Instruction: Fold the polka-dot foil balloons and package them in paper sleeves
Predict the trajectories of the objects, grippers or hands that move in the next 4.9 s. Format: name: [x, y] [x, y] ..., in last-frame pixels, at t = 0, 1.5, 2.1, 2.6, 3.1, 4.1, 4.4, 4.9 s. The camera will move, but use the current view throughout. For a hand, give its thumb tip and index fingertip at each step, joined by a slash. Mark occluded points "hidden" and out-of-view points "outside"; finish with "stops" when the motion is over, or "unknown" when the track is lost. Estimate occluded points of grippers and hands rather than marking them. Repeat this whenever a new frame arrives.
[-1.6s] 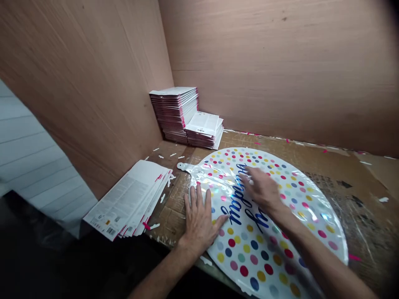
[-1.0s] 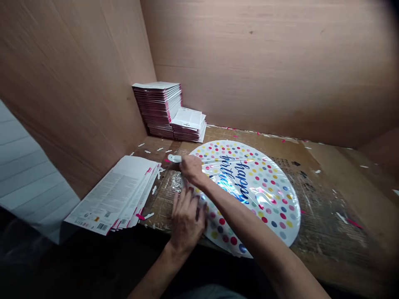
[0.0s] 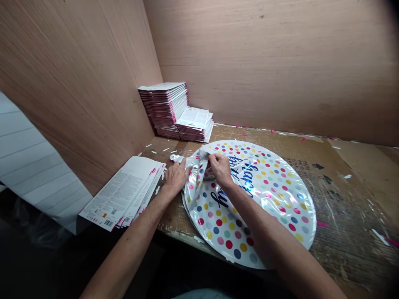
polka-dot foil birthday balloon: [249, 195] [251, 186] [263, 192] [254, 192] [273, 197] [268, 190] [267, 159] [264, 167]
right hand: [209, 157]/[207, 163] [226, 144]/[223, 156] [296, 190]/[297, 202] [243, 156]/[240, 149] [236, 280]/[229, 267] [299, 189]/[291, 194] [298, 159]/[296, 169] [295, 170]/[296, 172]

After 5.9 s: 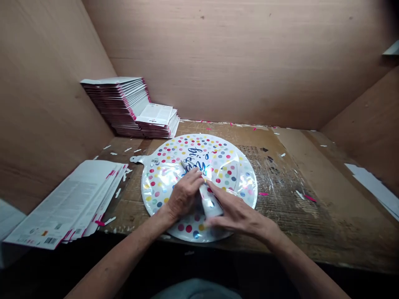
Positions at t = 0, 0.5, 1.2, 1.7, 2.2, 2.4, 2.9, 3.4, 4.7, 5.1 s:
polka-dot foil birthday balloon: [215, 184] [199, 179] [199, 171] [201, 174] [195, 171] [196, 173] [193, 192] [195, 200] [236, 213] [222, 210]
white printed paper sleeve: [62, 202] [62, 202] [62, 202] [62, 202] [62, 202] [62, 202] [62, 202] [62, 202] [193, 189] [192, 182]
left hand: [198, 187]/[207, 181] [172, 193]/[178, 189] [177, 179]/[183, 172] [184, 183]/[186, 182] [186, 171]/[179, 168] [186, 171]/[180, 170] [188, 177]/[191, 174] [194, 182]/[195, 183] [178, 195]/[184, 195] [193, 196]/[189, 193]
right hand: [210, 213]/[207, 184] [214, 185]/[210, 186] [186, 188]/[184, 188] [211, 174]/[213, 183] [203, 162]/[207, 164] [192, 165]/[195, 161] [190, 189]/[191, 184] [193, 185]/[193, 184] [236, 197]/[236, 193] [221, 190]/[222, 192]

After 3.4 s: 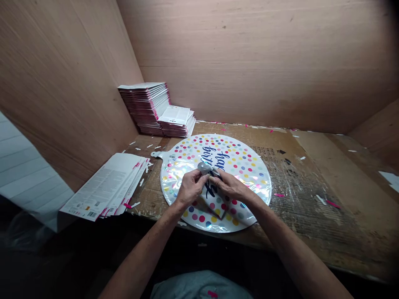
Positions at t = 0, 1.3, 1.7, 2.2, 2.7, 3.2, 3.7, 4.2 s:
polka-dot foil birthday balloon: [213, 193] [252, 210] [239, 203] [221, 199] [226, 190] [226, 195] hidden hidden
white printed paper sleeve: [101, 185] [210, 183] [209, 177] [207, 164] [215, 154] [210, 161] [218, 175] [234, 202]
left hand: [212, 176]/[213, 177] [196, 187]/[201, 188] [210, 190]/[206, 187] [205, 180]/[203, 184] [218, 177]/[210, 164] [196, 168]/[223, 172] [208, 175]/[234, 179] [231, 198]/[232, 188]
right hand: [211, 178]/[210, 179] [253, 193]/[252, 190] [238, 185]/[238, 188] [225, 182]/[229, 170] [233, 170]/[234, 176] [234, 210]/[223, 193] unknown

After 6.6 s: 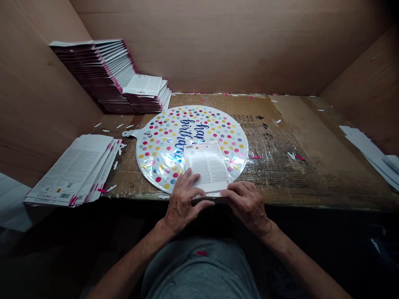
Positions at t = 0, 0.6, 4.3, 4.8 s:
polka-dot foil birthday balloon: [192, 141] [192, 141] [192, 141] [204, 148]
white printed paper sleeve: [206, 169] [211, 164] [145, 82] [142, 85]
left hand: [207, 197]/[204, 196] [209, 188]/[206, 189] [144, 80]/[139, 87] [171, 171]/[158, 154]
right hand: [223, 194]/[222, 193] [222, 190]/[224, 188] [153, 87]/[157, 94] [140, 139]/[146, 142]

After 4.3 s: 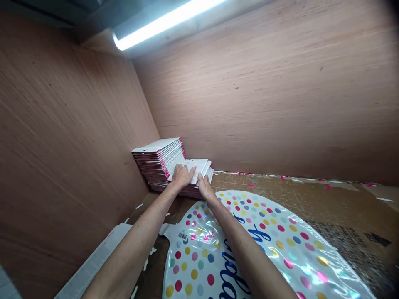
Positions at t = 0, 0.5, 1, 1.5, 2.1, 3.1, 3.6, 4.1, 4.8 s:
polka-dot foil birthday balloon: [249, 253] [272, 282] [280, 295] outside [275, 298] outside outside [275, 228] [258, 234]
left hand: [194, 167]/[188, 170] outside/[197, 289] outside [186, 269]/[182, 257] unknown
right hand: [201, 174]/[203, 175] [178, 248]/[184, 249] unknown

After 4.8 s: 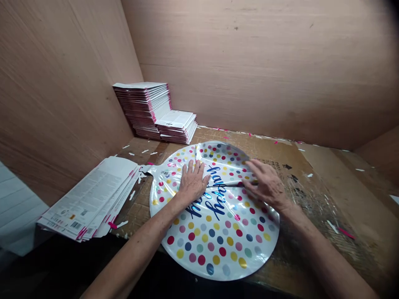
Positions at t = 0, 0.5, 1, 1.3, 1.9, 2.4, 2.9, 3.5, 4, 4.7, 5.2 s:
polka-dot foil birthday balloon: [221, 168] [221, 167] [261, 158] [253, 183] [224, 210] [227, 193] [219, 185] [217, 195] [210, 182] [205, 219] [215, 219]
left hand: [210, 174]/[205, 164] [211, 160]/[207, 153] [209, 157]/[205, 150] [232, 194]/[231, 203] [211, 190]/[200, 177] [207, 198]/[210, 201] [206, 194]/[206, 180] [198, 197]/[212, 194] [198, 185]/[193, 179] [157, 186]/[155, 181] [114, 183]/[113, 188]
right hand: [246, 177]/[244, 165] [241, 174]/[230, 166] [295, 185]/[280, 171] [257, 216]/[254, 191] [244, 236]/[228, 219] [240, 198]/[236, 203] [222, 190]/[225, 181] [236, 208]/[226, 205] unknown

